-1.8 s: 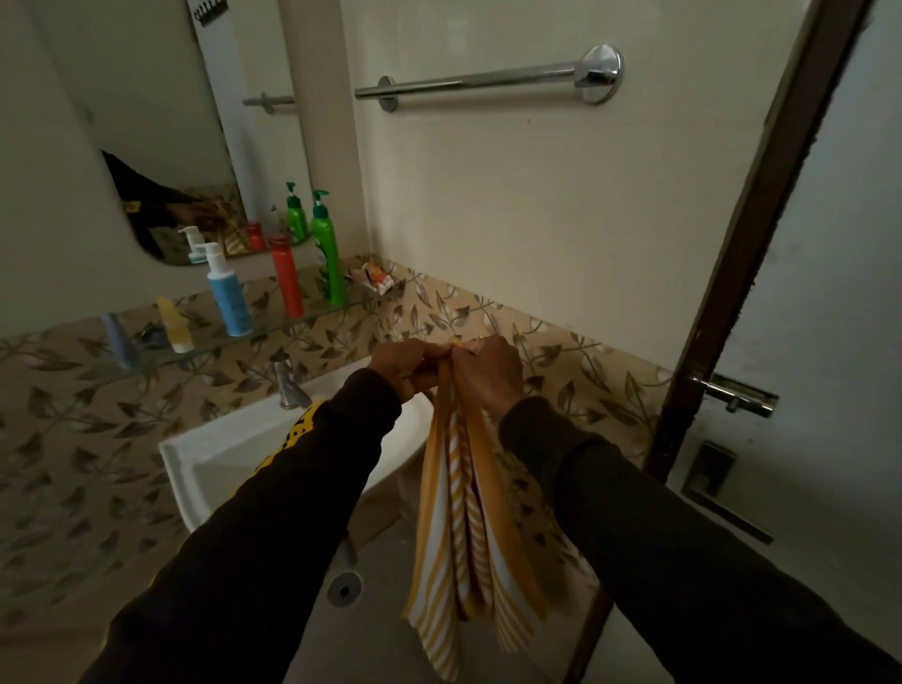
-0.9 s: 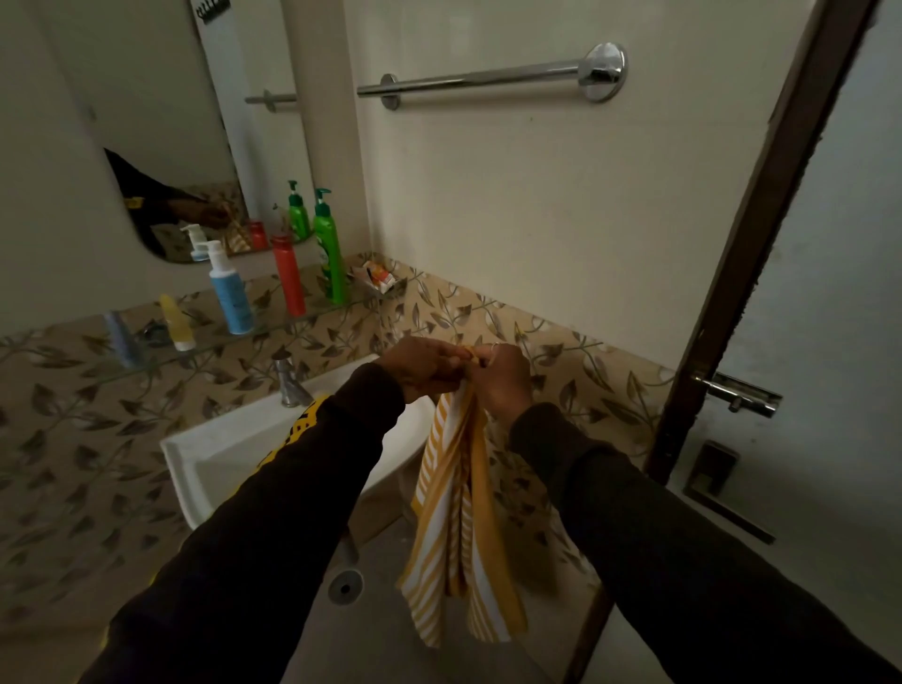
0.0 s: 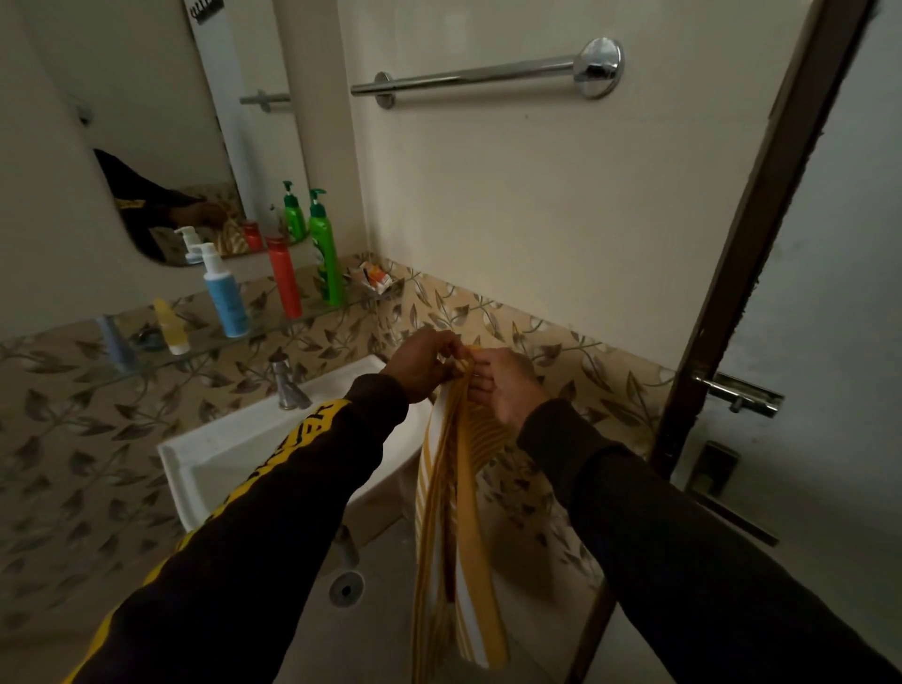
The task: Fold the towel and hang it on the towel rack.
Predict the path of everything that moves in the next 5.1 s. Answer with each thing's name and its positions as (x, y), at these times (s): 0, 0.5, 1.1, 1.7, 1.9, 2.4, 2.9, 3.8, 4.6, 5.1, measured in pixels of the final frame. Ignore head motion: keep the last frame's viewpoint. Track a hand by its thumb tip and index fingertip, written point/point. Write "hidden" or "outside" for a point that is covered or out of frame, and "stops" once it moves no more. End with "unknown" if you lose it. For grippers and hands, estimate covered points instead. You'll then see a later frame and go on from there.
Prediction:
yellow and white striped towel: (455, 515) (451, 508) (455, 509) (466, 482) (468, 474) (479, 453) (490, 459) (420, 432) (413, 369) (420, 369)
left hand: (454, 369)/(458, 362) (447, 356)/(443, 354) (448, 357)/(441, 351) (465, 370)/(448, 381) (460, 375)/(447, 384) (428, 424)/(395, 410) (379, 428)/(387, 400) (312, 298)/(321, 290) (277, 196)/(283, 188) (290, 184)/(282, 171)
right hand: (470, 355)/(455, 359) (449, 348)/(441, 355) (453, 372)/(449, 353) (491, 308)/(486, 301) (513, 299)/(511, 290) (551, 297)/(551, 289) (566, 307)/(566, 302) (566, 286)/(570, 282) (567, 211)/(568, 209) (573, 191)/(570, 187)

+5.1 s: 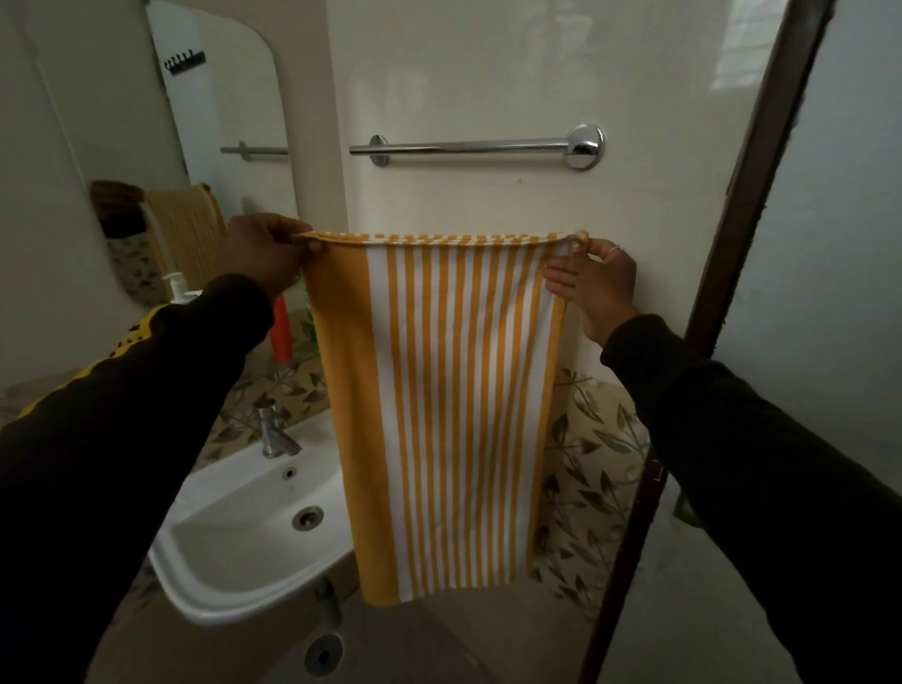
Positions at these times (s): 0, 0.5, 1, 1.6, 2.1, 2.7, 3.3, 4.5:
yellow and white striped towel: (443, 409) (426, 421) (404, 388) (426, 355) (442, 289) (418, 242) (445, 244) (425, 266)
left hand: (320, 239)/(313, 228) (294, 243)/(284, 226) (273, 230)/(267, 218) (307, 180)/(327, 189) (339, 150)/(349, 149) (348, 87)/(350, 86) (385, 96)/(382, 94) (422, 120)/(404, 156)
right hand: (574, 248)/(571, 244) (560, 251)/(559, 249) (546, 221)/(543, 219) (554, 179)/(553, 177) (556, 142)/(554, 137) (518, 63)/(520, 61) (532, 67)/(544, 61) (495, 114)/(522, 134)

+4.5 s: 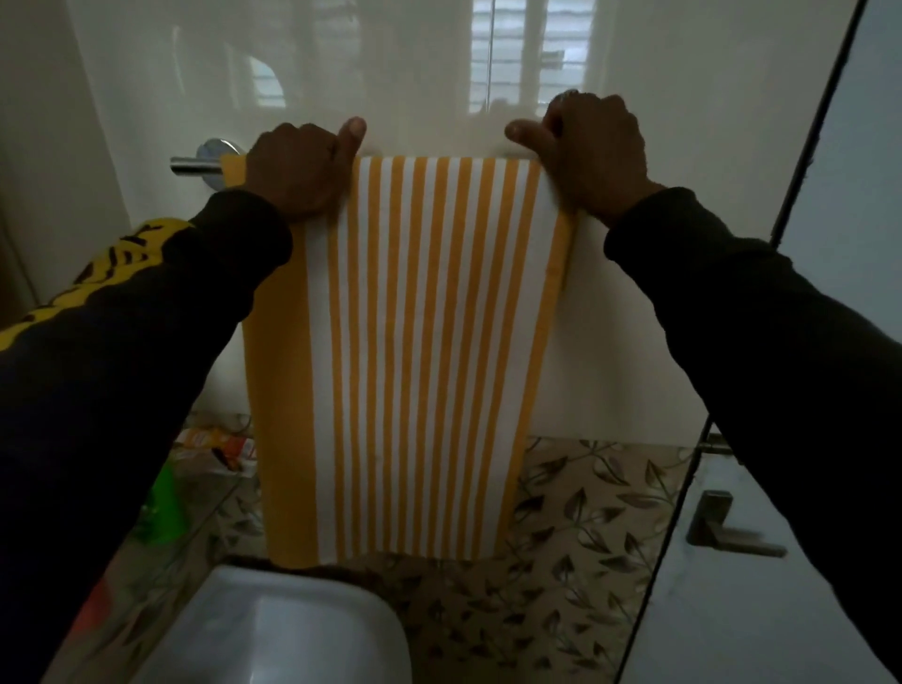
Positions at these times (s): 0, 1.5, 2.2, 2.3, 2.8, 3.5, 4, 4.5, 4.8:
yellow and white striped towel: (400, 360) (416, 364) (417, 335) (417, 333) (415, 329) (410, 344) (413, 328) (418, 348) (416, 352)
left hand: (356, 119)/(317, 179) (405, 197)/(344, 189) (386, 288)/(313, 198) (385, 279)/(307, 192) (384, 244)/(310, 156) (377, 199)/(326, 175) (374, 219)/(297, 106) (398, 308)/(327, 211) (400, 282)/(323, 179)
right hand: (514, 121)/(550, 155) (486, 132)/(526, 171) (438, 286)/(487, 200) (440, 278)/(489, 195) (437, 233)/(497, 143) (465, 130)/(521, 179) (432, 207)/(505, 103) (428, 311)/(485, 209) (432, 270)/(485, 177)

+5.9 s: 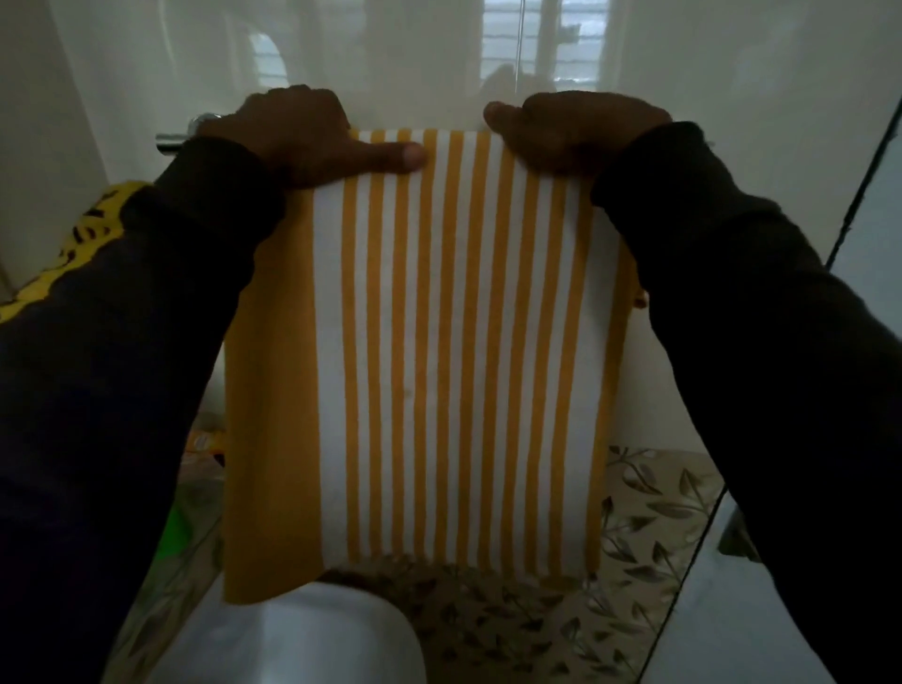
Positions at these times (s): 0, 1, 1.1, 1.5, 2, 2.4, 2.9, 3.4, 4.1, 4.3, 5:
yellow and white striped towel: (426, 353) (433, 336) (436, 339) (439, 306) (433, 326) (432, 311) (439, 301) (433, 310) (420, 293) (420, 293) (430, 291)
left hand: (413, 168)/(338, 172) (416, 253)/(332, 141) (420, 278)/(338, 171) (418, 233)/(334, 132) (407, 153)/(316, 167) (402, 143)/(315, 175) (383, 200)/(300, 98) (385, 244)/(293, 151) (365, 157)/(286, 149) (358, 151)/(290, 146) (559, 381)/(503, 300)
right hand: (494, 98)/(511, 154) (458, 262)/(529, 147) (457, 294)/(512, 191) (463, 239)/(529, 143) (471, 92)/(541, 157) (476, 87)/(527, 150) (468, 159)/(543, 58) (459, 236)/(534, 139) (457, 151)/(537, 128) (458, 159)/(533, 122) (603, 281)/(598, 266)

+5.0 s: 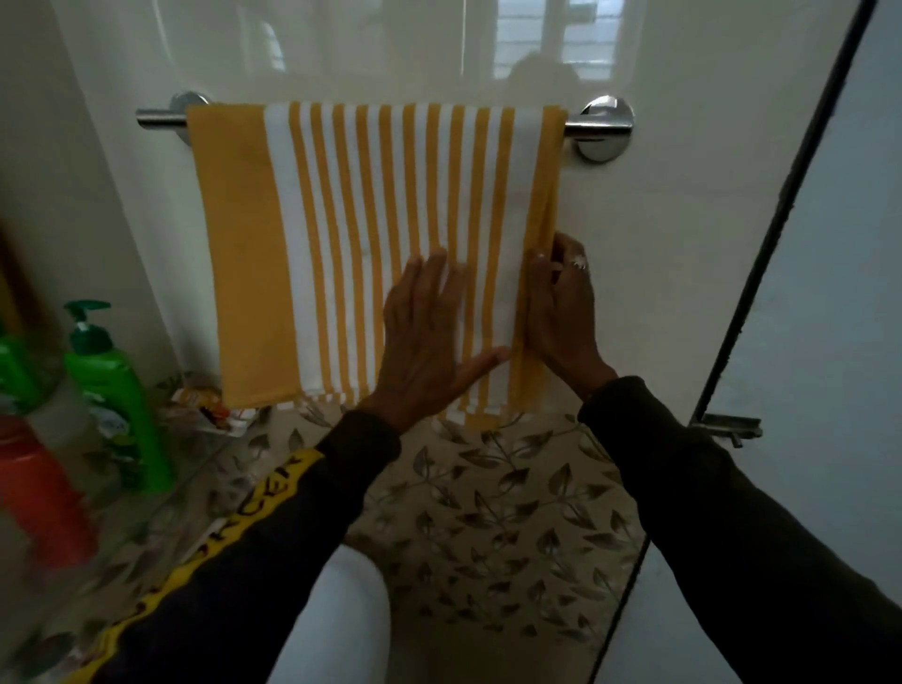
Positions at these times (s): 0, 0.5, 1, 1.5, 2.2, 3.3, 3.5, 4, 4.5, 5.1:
yellow and white striped towel: (381, 257) (419, 265) (427, 266) (441, 270) (451, 261) (469, 259) (450, 257) (453, 259) (455, 256) (481, 264)
left hand: (501, 344)/(450, 267) (543, 354)/(466, 287) (509, 370)/(455, 340) (476, 425)/(462, 385) (512, 423)/(501, 406) (517, 398)/(550, 425) (515, 400)/(536, 428) (512, 406)/(516, 423) (526, 386)/(503, 368) (574, 380)/(497, 342)
right hand: (540, 250)/(540, 237) (546, 266)/(531, 244) (519, 343)/(511, 310) (528, 373)/(527, 370) (517, 393)/(513, 409) (525, 381)/(543, 374) (511, 391)/(504, 389) (527, 398)/(519, 402) (507, 365)/(518, 383) (539, 155)/(527, 183)

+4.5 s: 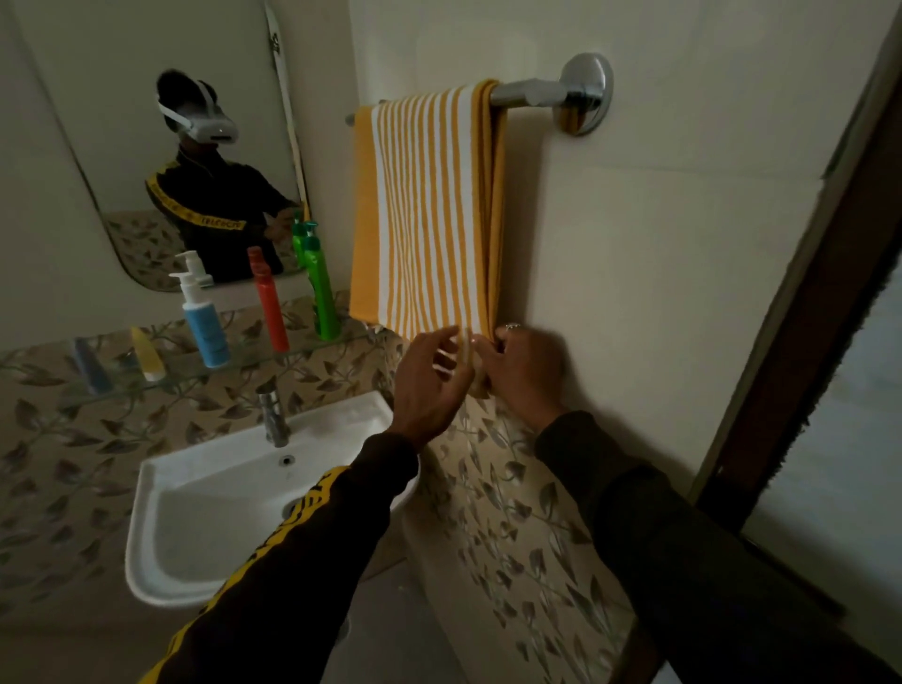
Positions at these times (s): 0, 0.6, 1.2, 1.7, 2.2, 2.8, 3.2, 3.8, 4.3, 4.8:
yellow and white striped towel: (427, 219) (411, 223) (421, 224) (417, 221) (426, 213) (399, 222) (405, 230) (421, 225) (423, 228) (450, 224)
left hand: (471, 355)/(461, 331) (521, 372)/(460, 305) (479, 417)/(439, 347) (444, 406)/(431, 347) (416, 333)/(410, 289) (390, 225)/(391, 175) (395, 128)/(396, 80) (384, 135)/(386, 109) (384, 205)/(398, 201) (389, 263)/(403, 272)
right hand: (474, 333)/(489, 358) (463, 129)/(477, 157) (470, 342)/(475, 368) (461, 356)/(517, 336) (413, 330)/(443, 291) (376, 231)/(393, 175) (370, 124)/(396, 72) (415, 117)/(483, 88) (356, 183)/(366, 137) (376, 234)/(379, 214)

